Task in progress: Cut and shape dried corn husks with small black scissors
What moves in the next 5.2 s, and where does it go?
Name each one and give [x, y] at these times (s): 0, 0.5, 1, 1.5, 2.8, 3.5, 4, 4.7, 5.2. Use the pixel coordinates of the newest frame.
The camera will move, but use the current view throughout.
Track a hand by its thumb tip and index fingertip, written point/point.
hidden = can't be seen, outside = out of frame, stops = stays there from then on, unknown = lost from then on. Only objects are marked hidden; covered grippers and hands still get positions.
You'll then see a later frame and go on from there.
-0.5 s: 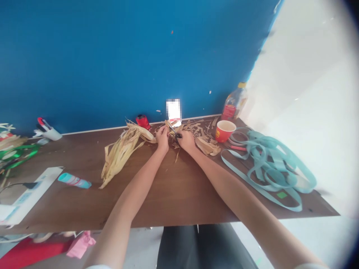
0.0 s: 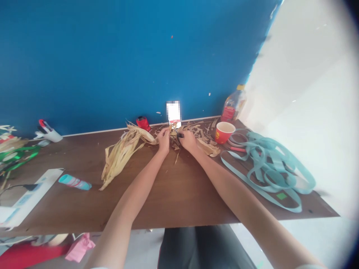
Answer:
small black scissors: [178, 134] [187, 125] [186, 125] [185, 126] [177, 135] [176, 136] [176, 137] [177, 135] [179, 133]
left hand: [169, 130]/[170, 129] [176, 130]/[174, 128] [179, 134]/[176, 129] [176, 129]/[175, 129] [169, 127]/[166, 128] stops
right hand: [180, 138]/[177, 136] [182, 129]/[183, 124] [182, 128]/[184, 122] [180, 129]/[181, 123] [176, 139]/[175, 136] [176, 141]/[173, 137] [178, 140]/[175, 138] [177, 139]/[176, 134] [179, 138]/[178, 134]

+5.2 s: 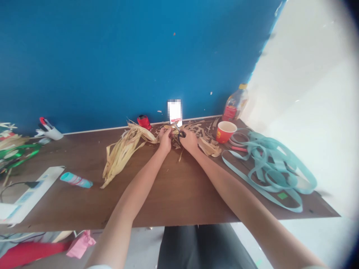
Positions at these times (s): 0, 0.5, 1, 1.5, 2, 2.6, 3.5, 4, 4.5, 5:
small black scissors: [180, 132] [185, 132] [177, 135] [176, 135] [177, 136] [177, 136] [178, 135] [181, 132] [186, 130] [187, 128]
small dried corn husk piece: [171, 128] [173, 127] [169, 128] [168, 129] [168, 128] [168, 128] [169, 128] [173, 127] [175, 128] [178, 129]
left hand: [171, 128]/[168, 129] [174, 128]/[172, 129] [170, 128]/[167, 128] [169, 128]/[167, 128] [169, 127]/[167, 126] [169, 127]/[167, 125] [168, 128]/[169, 126] [170, 128]/[171, 129] [175, 133]/[176, 134] [178, 130]/[177, 131]
right hand: [180, 137]/[179, 133] [183, 135]/[182, 130] [178, 138]/[176, 136] [178, 140]/[176, 136] [179, 140]/[175, 135] [178, 139]/[176, 136] [181, 139]/[176, 136] [182, 136]/[180, 131] [186, 134]/[185, 126] [186, 133]/[186, 124]

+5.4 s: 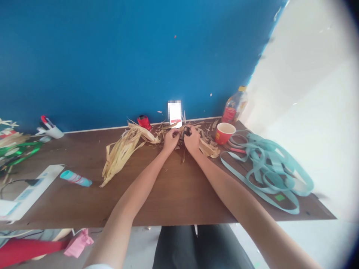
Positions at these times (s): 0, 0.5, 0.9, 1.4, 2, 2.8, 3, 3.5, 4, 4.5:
small black scissors: [186, 129] [186, 130] [188, 128] [184, 132] [178, 136] [177, 136] [177, 135] [187, 129] [186, 129] [183, 132]
small dried corn husk piece: [179, 129] [175, 127] [179, 130] [175, 126] [171, 128] [170, 128] [170, 128] [179, 129] [178, 130] [173, 127]
left hand: [181, 133]/[181, 133] [177, 130]/[173, 131] [182, 134]/[178, 134] [176, 129]/[175, 131] [173, 127]/[172, 131] [168, 126]/[168, 131] [168, 126]/[167, 130] [180, 133]/[179, 133] [180, 133]/[179, 133] [175, 128]/[173, 130]
right hand: [186, 133]/[186, 126] [184, 133]/[184, 127] [186, 132]/[187, 125] [182, 135]/[181, 131] [179, 139]/[175, 136] [180, 140]/[176, 137] [180, 139]/[176, 137] [185, 133]/[186, 125] [184, 132]/[185, 126] [181, 136]/[180, 130]

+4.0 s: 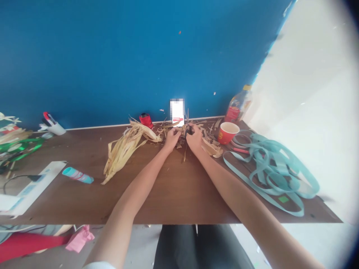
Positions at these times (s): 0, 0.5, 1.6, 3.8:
small black scissors: [188, 128] [185, 131] [181, 134] [181, 134]
left hand: [182, 132]/[181, 132] [177, 127]/[175, 128] [174, 127]/[172, 127] unknown
right hand: [186, 132]/[187, 125] [183, 135]/[182, 129] [180, 138]/[178, 134] [182, 138]/[179, 135]

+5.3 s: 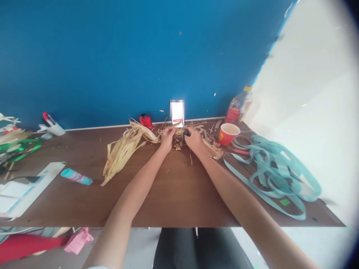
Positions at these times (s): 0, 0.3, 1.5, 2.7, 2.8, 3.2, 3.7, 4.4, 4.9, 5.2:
small dried corn husk piece: [175, 126] [176, 126] [180, 129] stops
left hand: [177, 128]/[175, 129] [177, 129]/[176, 130] [179, 129]/[181, 132] [181, 134]/[186, 133] [181, 134]/[185, 134] [181, 134]/[184, 135] stops
right hand: [185, 135]/[183, 129] [186, 134]/[184, 128] [186, 130]/[187, 123] [184, 131]/[186, 125] stops

